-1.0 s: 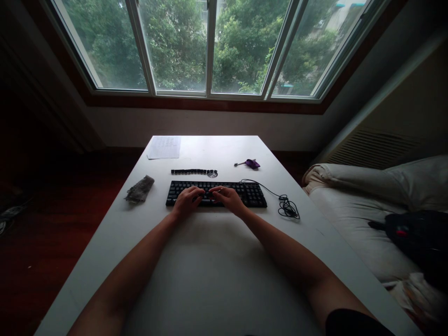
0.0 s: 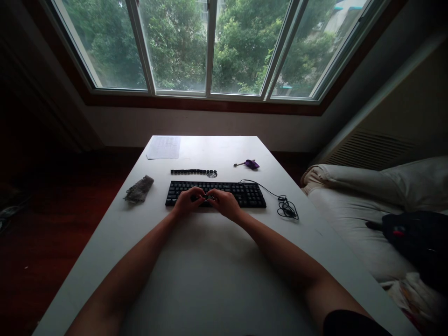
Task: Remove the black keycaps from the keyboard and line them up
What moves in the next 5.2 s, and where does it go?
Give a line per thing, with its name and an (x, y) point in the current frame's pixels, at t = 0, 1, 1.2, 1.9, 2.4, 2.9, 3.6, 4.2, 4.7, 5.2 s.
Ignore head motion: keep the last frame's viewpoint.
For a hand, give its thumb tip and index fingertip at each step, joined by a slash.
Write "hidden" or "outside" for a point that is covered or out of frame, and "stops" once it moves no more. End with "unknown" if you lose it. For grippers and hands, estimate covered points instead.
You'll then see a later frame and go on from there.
black-handled wire keycap puller: (209, 197) hidden hidden hidden (233, 165) (243, 170) (242, 174) (248, 178) (246, 176) (217, 188)
right hand: (209, 201)/(208, 196) (222, 173)/(222, 170) (221, 173)/(221, 169) (218, 172)/(219, 168) (231, 166)/(230, 167) (243, 170)/(242, 170) (241, 175)/(241, 175) (251, 177)/(249, 177) (249, 175)/(247, 175) (219, 190)/(216, 188)

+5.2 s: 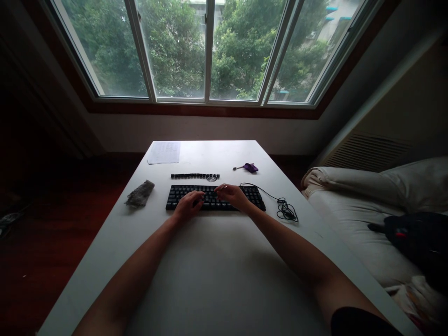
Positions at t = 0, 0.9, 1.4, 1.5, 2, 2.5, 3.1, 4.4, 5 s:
black-handled wire keycap puller: (217, 191) (211, 194) (217, 194) (218, 192) (229, 190) (229, 190) (228, 191) (214, 200) (232, 174)
right hand: (219, 194)/(216, 192) (213, 196)/(212, 194) (218, 194)/(216, 193) (220, 192)/(218, 192) (231, 188)/(228, 188) (232, 188)/(229, 189) (231, 189)/(229, 189) (214, 203)/(213, 200) (226, 182)/(226, 180)

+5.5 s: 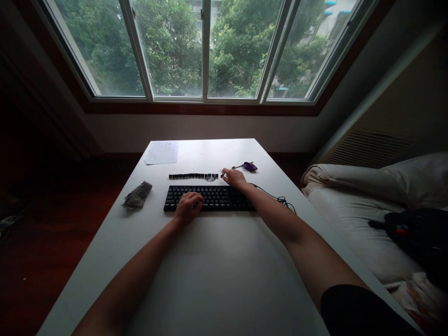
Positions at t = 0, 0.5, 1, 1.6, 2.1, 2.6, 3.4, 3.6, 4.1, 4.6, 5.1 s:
black-handled wire keycap puller: hidden hidden hidden (200, 172) (182, 174) (172, 177) (166, 179) (165, 183) (174, 182) (177, 181) (181, 178)
left hand: (200, 203)/(204, 202) (201, 202)/(204, 203) (200, 203)/(204, 203) (184, 192)/(186, 190) (168, 191)/(172, 187) (164, 192)/(168, 186) (165, 193)/(168, 187) (166, 192)/(168, 186) (168, 192)/(171, 188) (170, 190)/(172, 187) (173, 188)/(174, 184)
right hand: (224, 178)/(224, 174) (221, 177)/(221, 173) (219, 175)/(220, 173) (198, 171)/(197, 176) (181, 176)/(178, 174) (173, 180)/(171, 177) (167, 181)/(165, 180) (167, 184)/(165, 183) (175, 185)/(173, 184) (177, 184)/(176, 183) (180, 180)/(181, 181)

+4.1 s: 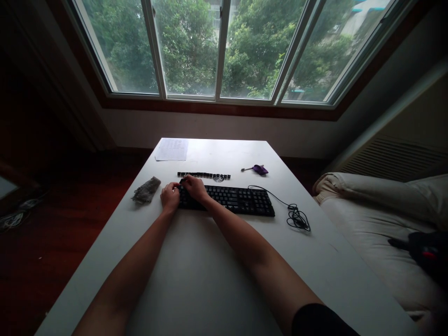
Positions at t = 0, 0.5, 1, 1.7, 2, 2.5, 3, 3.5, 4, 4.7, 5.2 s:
black-handled wire keycap puller: (183, 180) (186, 179) (190, 176) stops
left hand: (176, 189)/(179, 185) (178, 188)/(181, 185) (182, 186)/(183, 182) (184, 187)/(186, 183) (184, 187)/(185, 183) (181, 187)/(182, 183) (180, 187)/(181, 184) (180, 188)/(181, 185) (178, 185)/(179, 182) (176, 181)/(176, 178) (175, 178)/(174, 176)
right hand: (184, 183)/(182, 182) (186, 182)/(185, 181) (190, 179)/(190, 179) (190, 179)/(191, 179) (191, 179)/(191, 179) (191, 179)/(191, 180) (191, 180)/(191, 180) (190, 180)/(190, 180) (190, 180)/(190, 180) (192, 179)/(193, 179) (193, 179)/(193, 179)

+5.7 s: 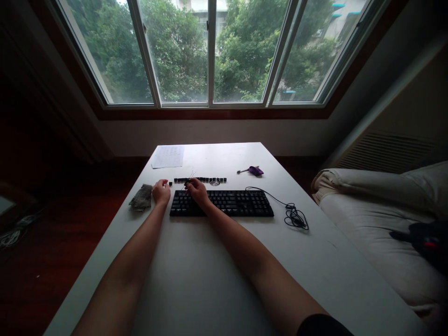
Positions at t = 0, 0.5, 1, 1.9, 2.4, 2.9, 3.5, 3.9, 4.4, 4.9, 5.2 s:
black-handled wire keycap puller: (188, 182) (183, 186) (181, 185) (177, 183) (182, 182) stops
left hand: (167, 185)/(168, 182) (174, 194)/(177, 192) (174, 194)/(177, 192) (174, 193)/(177, 191) (174, 193)/(177, 191) (174, 193)/(177, 191) (176, 195)/(179, 192) stops
right hand: (187, 184)/(187, 183) (183, 187)/(181, 185) (182, 188)/(180, 185) (179, 186)/(177, 185) (183, 184)/(181, 182) (181, 187)/(180, 185) (183, 189)/(182, 188) stops

